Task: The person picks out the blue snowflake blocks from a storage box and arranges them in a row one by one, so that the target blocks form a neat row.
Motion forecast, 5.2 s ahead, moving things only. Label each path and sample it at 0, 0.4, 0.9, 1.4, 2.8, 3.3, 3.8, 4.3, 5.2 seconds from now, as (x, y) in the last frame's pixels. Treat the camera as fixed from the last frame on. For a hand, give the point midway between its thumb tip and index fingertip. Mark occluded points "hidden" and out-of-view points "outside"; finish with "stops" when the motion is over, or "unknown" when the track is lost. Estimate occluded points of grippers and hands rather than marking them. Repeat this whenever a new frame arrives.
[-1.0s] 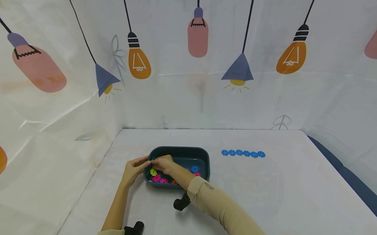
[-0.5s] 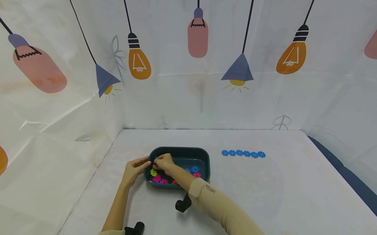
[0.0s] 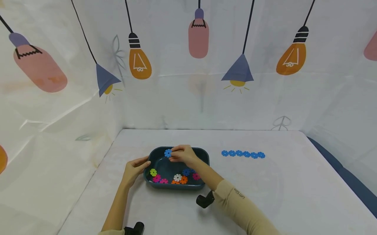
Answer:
blue snowflake block: (168, 153) (198, 149) (243, 145) (271, 153) hidden (268, 155) stops
blue snowflake block: (194, 170) (194, 170) (194, 170) (194, 170) (194, 170) (194, 170) (194, 170) (189, 169) (182, 168)
right hand: (170, 154) (201, 147) (249, 145) (279, 153) (252, 142) (214, 145) (193, 154) (187, 158) (186, 160)

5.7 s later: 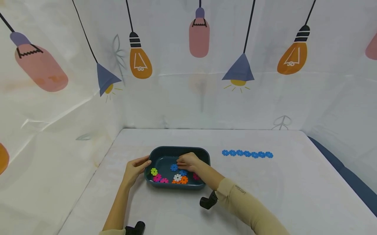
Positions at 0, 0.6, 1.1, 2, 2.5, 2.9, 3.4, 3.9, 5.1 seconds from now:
blue snowflake block: (174, 167) (168, 169) (155, 167) (153, 165) (165, 158) (191, 149) (241, 147) (274, 151) hidden
right hand: (177, 161) (171, 166) (157, 167) (152, 164) (167, 158) (195, 149) (245, 147) (281, 151) unknown

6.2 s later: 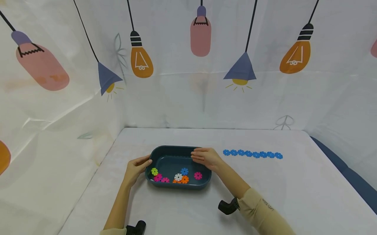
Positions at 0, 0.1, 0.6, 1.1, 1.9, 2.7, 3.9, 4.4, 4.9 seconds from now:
blue snowflake block: (184, 171) (184, 171) (181, 173) (180, 173) (179, 165) (169, 165) (154, 162) (153, 160) (160, 155)
right hand: (195, 153) (192, 154) (181, 159) (178, 157) (180, 157) (171, 161) (153, 163) (152, 162) (162, 156)

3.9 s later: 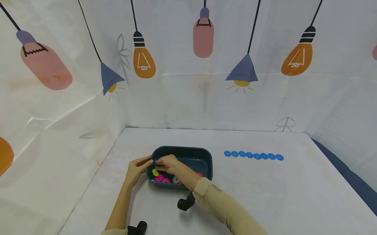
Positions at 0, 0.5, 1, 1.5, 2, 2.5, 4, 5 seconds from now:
blue snowflake block: (156, 163) (155, 161) (161, 156) (178, 150) (206, 147) (250, 146) (287, 157) (287, 157)
right hand: (154, 163) (153, 162) (163, 156) (181, 151) (211, 145) (255, 146) (292, 152) (200, 148)

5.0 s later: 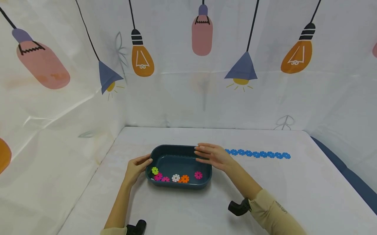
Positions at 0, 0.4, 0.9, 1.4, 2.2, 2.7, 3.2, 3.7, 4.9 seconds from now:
white snowflake block: (176, 178) (176, 178) (175, 177) (180, 171) stops
right hand: (199, 147) (174, 163) (173, 170) (185, 154) (162, 164) (155, 175) (176, 153) (157, 169) (161, 174)

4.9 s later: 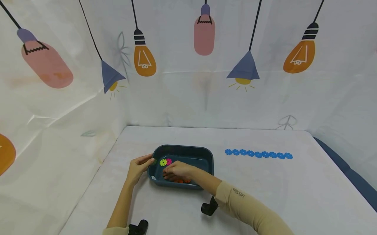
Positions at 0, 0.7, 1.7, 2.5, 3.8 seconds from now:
blue snowflake block: hidden (173, 162) hidden (160, 157) hidden
pink snowflake block: (169, 161) (169, 161) (159, 159) (164, 157) (170, 165)
right hand: (163, 174) (180, 157) (157, 160) (160, 157) unknown

